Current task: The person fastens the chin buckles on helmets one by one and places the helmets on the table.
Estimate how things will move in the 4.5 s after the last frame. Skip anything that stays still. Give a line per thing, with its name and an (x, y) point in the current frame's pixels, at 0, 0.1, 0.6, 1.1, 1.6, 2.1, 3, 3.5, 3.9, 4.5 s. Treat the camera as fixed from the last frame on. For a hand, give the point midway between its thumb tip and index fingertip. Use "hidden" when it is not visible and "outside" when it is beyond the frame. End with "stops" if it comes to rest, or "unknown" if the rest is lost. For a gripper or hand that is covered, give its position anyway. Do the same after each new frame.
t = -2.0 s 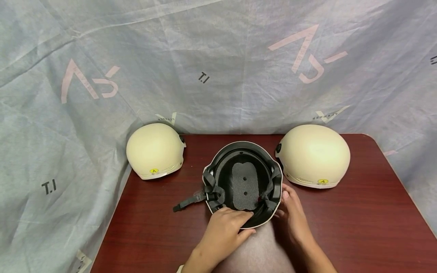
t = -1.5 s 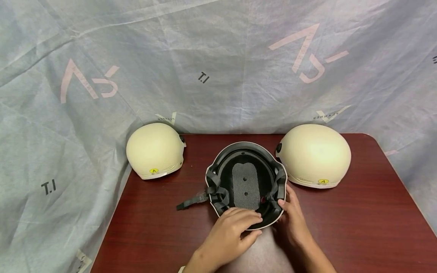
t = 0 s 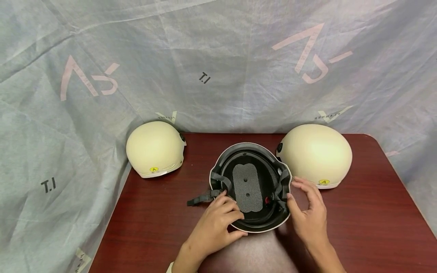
white helmet with chin strap: (251, 187) (251, 189) (255, 192) (259, 194) (257, 193) (257, 195) stops
left hand: (248, 228) (249, 230) (253, 234) (255, 237) (252, 237) (250, 238) (245, 234) (232, 216) (221, 205) (216, 213)
right hand: (292, 189) (287, 191) (270, 201) (270, 202) (266, 195) (267, 198) stops

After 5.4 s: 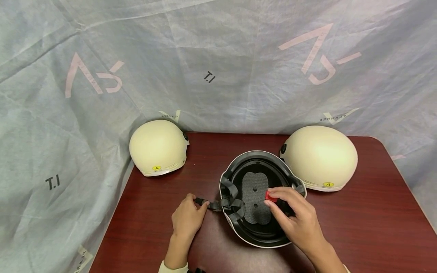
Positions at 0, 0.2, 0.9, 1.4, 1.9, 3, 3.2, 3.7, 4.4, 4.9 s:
left hand: (204, 202) (206, 205) (203, 202) (194, 193) (182, 189) (191, 193) (196, 194) (211, 198) (224, 200) (234, 201)

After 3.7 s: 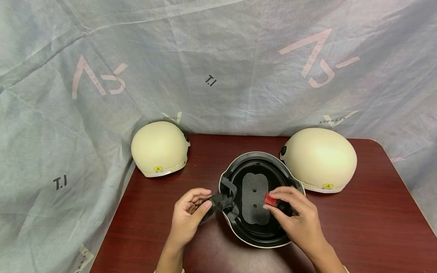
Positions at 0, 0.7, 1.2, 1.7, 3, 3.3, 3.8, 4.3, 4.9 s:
left hand: (212, 198) (225, 201) (235, 201) (237, 197) (254, 202) (257, 203) (255, 198) (255, 198) (259, 211)
right hand: (270, 204) (268, 204) (270, 203) (272, 200) (269, 199) (271, 197) (272, 198) (280, 197) (284, 196)

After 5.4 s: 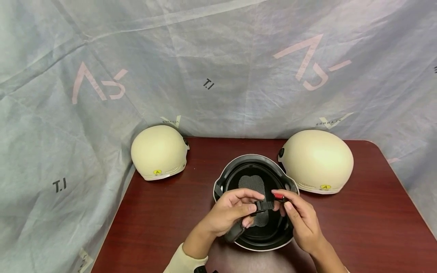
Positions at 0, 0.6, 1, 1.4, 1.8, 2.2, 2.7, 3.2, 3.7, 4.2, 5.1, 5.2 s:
left hand: (262, 205) (260, 201) (257, 199) (259, 200) (259, 200) (259, 205) (254, 207) (253, 208) (254, 207) (261, 207) stops
right hand: (282, 198) (280, 200) (280, 200) (279, 200) (277, 201) (278, 201) (275, 210) (275, 206) stops

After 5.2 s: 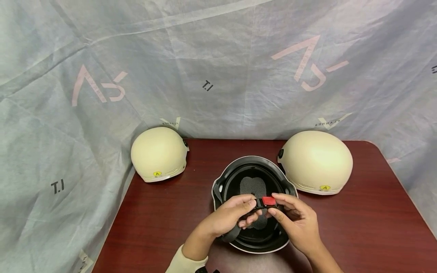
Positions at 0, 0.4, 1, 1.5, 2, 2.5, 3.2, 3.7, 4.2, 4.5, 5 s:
left hand: (260, 209) (262, 204) (256, 196) (260, 203) (257, 202) (243, 199) (218, 203) (229, 193) (242, 211) stops
right hand: (275, 203) (275, 201) (268, 203) (261, 214) (270, 211) (264, 247) (265, 243) (267, 246) (262, 234) (272, 220) (271, 228)

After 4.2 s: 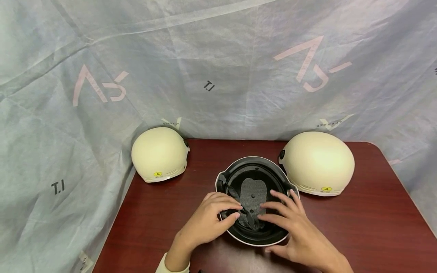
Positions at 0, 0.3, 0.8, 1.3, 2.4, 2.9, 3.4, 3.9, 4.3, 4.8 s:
white helmet with chin strap: (257, 202) (256, 201) (254, 199) (253, 197) (250, 193) (265, 191) (268, 191) (254, 186) (248, 189) (253, 192)
left hand: (243, 212) (240, 211) (241, 211) (260, 228) (260, 229) (261, 222) (259, 219) (244, 202) (236, 196) (234, 204)
right hand: (264, 235) (273, 221) (273, 230) (271, 229) (289, 198) (294, 195) (293, 198) (288, 196) (275, 195) (268, 195)

